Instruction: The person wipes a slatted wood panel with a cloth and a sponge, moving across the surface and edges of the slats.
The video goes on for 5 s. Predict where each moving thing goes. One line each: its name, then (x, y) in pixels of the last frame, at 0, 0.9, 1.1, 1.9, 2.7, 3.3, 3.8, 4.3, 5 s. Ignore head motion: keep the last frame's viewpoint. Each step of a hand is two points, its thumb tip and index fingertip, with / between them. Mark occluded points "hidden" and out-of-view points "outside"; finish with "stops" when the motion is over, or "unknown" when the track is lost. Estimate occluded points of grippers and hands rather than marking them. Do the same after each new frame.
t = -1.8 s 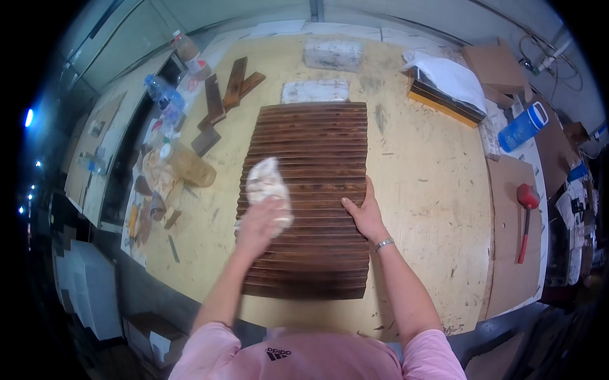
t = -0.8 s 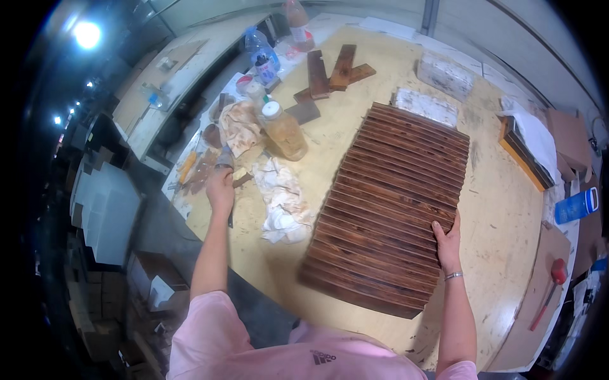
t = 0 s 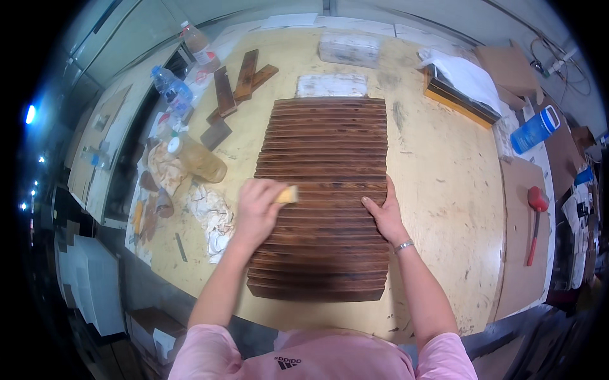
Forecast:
small yellow wooden brush: (285, 195) (334, 191) (283, 191) (361, 189) (303, 217) (335, 212) (385, 219) (336, 200) (177, 216)
left hand: (278, 202)/(282, 187) (317, 194)/(325, 183) (273, 196)/(280, 184) (344, 188)/(353, 183) (290, 222)/(294, 206) (321, 212)/(330, 206) (370, 215)/(378, 208) (323, 204)/(328, 193) (226, 228)/(222, 212)
right hand: (365, 199)/(384, 174) (360, 197)/(383, 175) (360, 198)/(384, 175) (356, 226)/(384, 194) (364, 248)/(387, 211) (356, 256)/(383, 218) (359, 256)/(384, 218) (358, 256)/(382, 216) (364, 250)/(386, 217)

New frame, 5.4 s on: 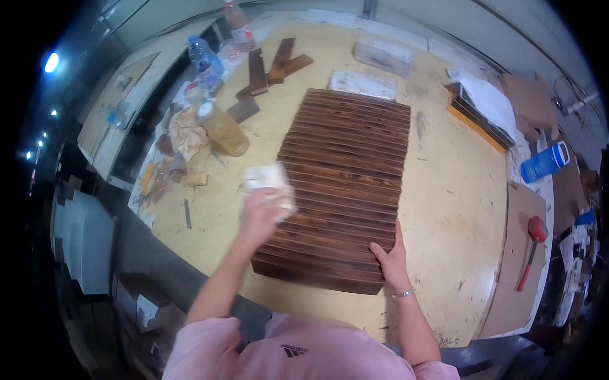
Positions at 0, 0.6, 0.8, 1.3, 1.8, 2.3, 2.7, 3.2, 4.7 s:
stained white cloth: (269, 190) (310, 205) (232, 213) (240, 232) stops
gray sanding sponge: (243, 109) (243, 109) (243, 109) (243, 109) (243, 109) (244, 119) (282, 117) (273, 139) (290, 184)
left hand: (284, 211)/(288, 200) (332, 221)/(339, 210) (250, 225)/(251, 215) (198, 193)/(199, 187) (266, 146)/(267, 126) (265, 111)/(257, 105) (279, 128)/(279, 110) (277, 151)/(265, 143) (274, 202)/(294, 190)
right hand: (372, 245)/(395, 218) (372, 242)/(395, 216) (371, 241)/(394, 215) (389, 217)/(409, 207) (390, 219)/(409, 213) (384, 222)/(406, 216) (384, 218)/(407, 212) (385, 209)/(406, 208) (383, 205)/(403, 202)

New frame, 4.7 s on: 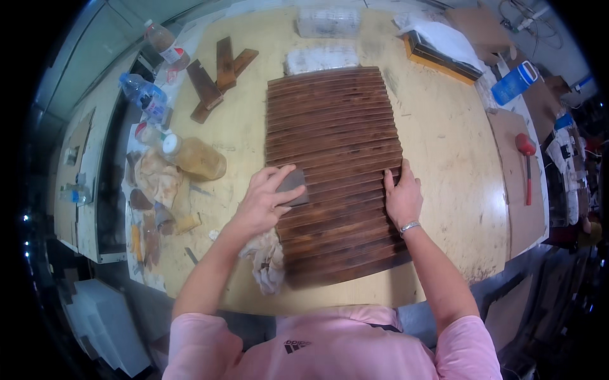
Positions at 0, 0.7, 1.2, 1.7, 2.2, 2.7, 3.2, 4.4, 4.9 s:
small yellow wooden brush: (188, 222) (188, 222) (188, 222) (188, 222) (206, 214) (227, 205) (314, 192) (289, 196) (272, 211)
gray sanding sponge: (292, 187) (325, 179) (332, 187) (297, 195) (236, 183) stops
left hand: (281, 211)/(298, 191) (311, 202)/(328, 184) (314, 209)/(334, 192) (288, 218)/(305, 200) (210, 212)/(203, 194) (226, 219)/(219, 201) (299, 200)/(306, 186) (278, 205)/(284, 191) (257, 220)/(257, 205)

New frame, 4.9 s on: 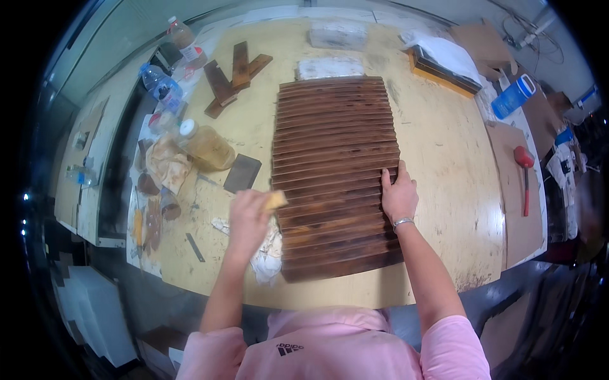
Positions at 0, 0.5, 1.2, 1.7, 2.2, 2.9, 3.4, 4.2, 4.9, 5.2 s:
stained white cloth: (264, 249) (253, 241) (311, 210) (337, 199) (250, 243) (310, 214) (310, 214) (310, 214) (310, 214) (302, 218)
small yellow wooden brush: (275, 200) (209, 213) (209, 213) (209, 213) (209, 213) (210, 176) (416, 171) (348, 171) (211, 185) (196, 222)
left hand: (260, 210)/(261, 195) (269, 254)/(270, 232) (320, 238)/(335, 214) (346, 227)/(365, 206) (230, 226)/(230, 219) (213, 195)/(206, 181) (391, 174)/(402, 166) (322, 182)/(332, 165) (206, 198)/(199, 183) (236, 227)/(229, 204)
right hand: (386, 172)/(402, 165) (384, 172)/(404, 162) (366, 247)/(378, 216) (366, 241)/(383, 211) (362, 246)/(377, 215) (356, 248)/(371, 219) (354, 248)/(369, 219) (350, 248)/(365, 218) (352, 248)/(367, 218) (372, 238)/(393, 205)

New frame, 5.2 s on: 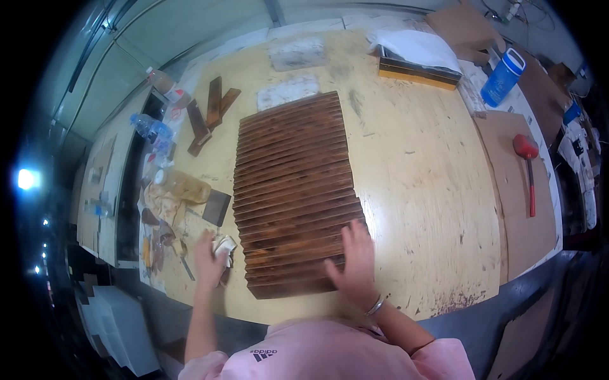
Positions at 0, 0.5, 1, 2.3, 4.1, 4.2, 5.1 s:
stained white cloth: (223, 251) (273, 208) (347, 220) (235, 268) (345, 224) (345, 224) (309, 186)
gray sanding sponge: (216, 207) (216, 207) (216, 207) (216, 207) (209, 210) (205, 213) (203, 217)
left hand: (217, 251)/(209, 232) (263, 216)/(259, 198) (319, 227)/(336, 221) (229, 268)/(238, 256) (213, 226)/(203, 215) (211, 227)/(200, 216) (313, 187)/(323, 173)
right hand: (329, 260)/(347, 226) (342, 229)/(358, 197) (343, 230)/(351, 204) (331, 273)/(345, 225) (346, 274)/(358, 241) (345, 274)/(358, 241) (333, 180)/(335, 152)

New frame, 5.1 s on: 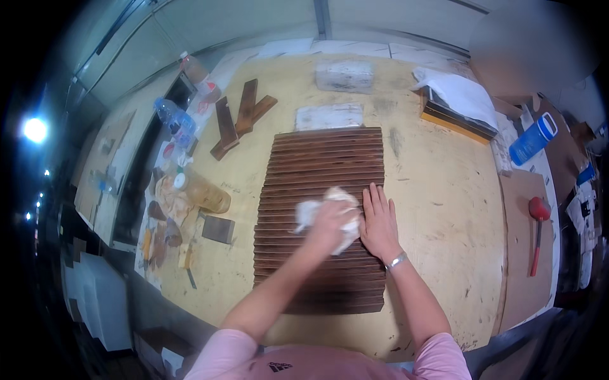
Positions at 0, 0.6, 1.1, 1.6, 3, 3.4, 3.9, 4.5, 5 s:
stained white cloth: (331, 217) (313, 213) (267, 178) (322, 161) (409, 153) (364, 161) (373, 158) (375, 157) (420, 150)
left hand: (339, 222)/(352, 211) (307, 221)/(321, 215) (266, 175)/(273, 173) (327, 155)/(341, 143) (301, 146)/(296, 134) stops
right hand: (360, 219)/(368, 192) (356, 218)/(368, 189) (354, 184)/(365, 156) (361, 150)/(372, 130) (413, 162)/(415, 156) (372, 156)/(375, 152) (372, 162)/(374, 159) (373, 161)/(369, 159) (408, 146)/(409, 145)

